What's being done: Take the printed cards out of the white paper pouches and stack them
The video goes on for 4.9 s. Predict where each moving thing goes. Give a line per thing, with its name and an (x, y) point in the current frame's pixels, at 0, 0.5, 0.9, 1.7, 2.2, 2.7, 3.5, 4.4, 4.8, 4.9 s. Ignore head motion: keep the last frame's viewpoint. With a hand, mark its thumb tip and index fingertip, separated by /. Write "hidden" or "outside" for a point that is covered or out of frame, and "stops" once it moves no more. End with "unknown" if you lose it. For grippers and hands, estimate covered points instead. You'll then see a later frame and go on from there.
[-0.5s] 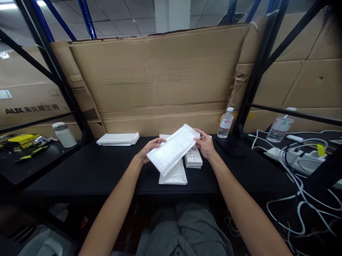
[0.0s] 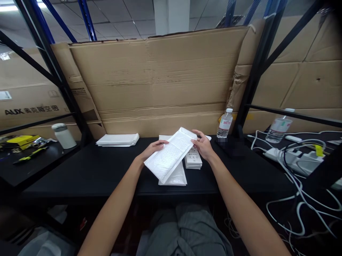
white paper pouch: (170, 154) (171, 157) (170, 156) (172, 159) (173, 162) stops
white paper pouch: (165, 138) (165, 138) (165, 138) (165, 138) (165, 138) (165, 138) (165, 138) (173, 138) (173, 136) (173, 135)
left hand: (165, 147)/(168, 143) (167, 152)/(170, 146) (167, 152)/(170, 146) (167, 150)/(167, 151) (167, 154)/(169, 152) (165, 151)/(165, 148) (160, 149)/(162, 143) (154, 148)/(157, 141) (156, 145)/(161, 136) (156, 145)/(161, 135)
right hand: (192, 140)/(193, 131) (192, 141)/(192, 132) (191, 140)/(191, 133) (198, 141)/(197, 138) (197, 142)/(195, 140) stops

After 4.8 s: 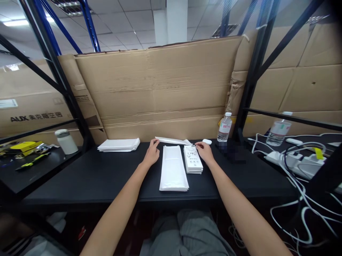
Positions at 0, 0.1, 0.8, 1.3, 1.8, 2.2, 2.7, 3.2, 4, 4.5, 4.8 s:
white paper pouch: (173, 141) (174, 140) (176, 141) (180, 132) (181, 135) (177, 140) (174, 141) (173, 143) (176, 142) (174, 144) (174, 147)
left hand: (157, 150)/(161, 141) (157, 149)/(162, 140) (161, 150)/(164, 139) (164, 147)/(163, 134) (158, 141)/(153, 135) (157, 141)/(157, 139) (152, 139)/(150, 139) (151, 139)/(149, 139) (156, 140)/(156, 139) (154, 141)/(152, 135) (158, 143)/(158, 138)
right hand: (197, 146)/(195, 145) (197, 145)/(194, 144) (195, 145)/(193, 145) (204, 137)/(205, 133) (197, 140)/(201, 132) (196, 140)/(198, 134) (194, 143)/(194, 138) (190, 145)/(188, 141) (192, 144)/(191, 141) (200, 137)/(199, 139) (202, 137)/(201, 140)

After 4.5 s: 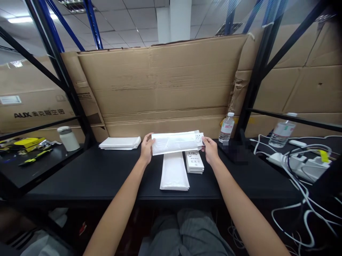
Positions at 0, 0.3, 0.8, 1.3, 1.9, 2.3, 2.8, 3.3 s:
white paper pouch: (175, 143) (175, 146) (171, 145) (164, 137) (163, 140) (167, 147) (175, 160) (175, 162)
printed card: (199, 139) (200, 140) (197, 139) (204, 137) (196, 153) stops
left hand: (156, 139)/(153, 134) (160, 142)/(159, 137) (156, 140)/(155, 136) (149, 138)/(147, 136) (158, 146)/(159, 138) (162, 144)/(164, 143) (168, 158)/(170, 157) (164, 152)/(165, 154)
right hand: (202, 137)/(201, 139) (204, 136)/(203, 140) (201, 139)/(206, 136) (213, 137)/(214, 138) (200, 141)/(200, 142) (196, 144)/(196, 143) stops

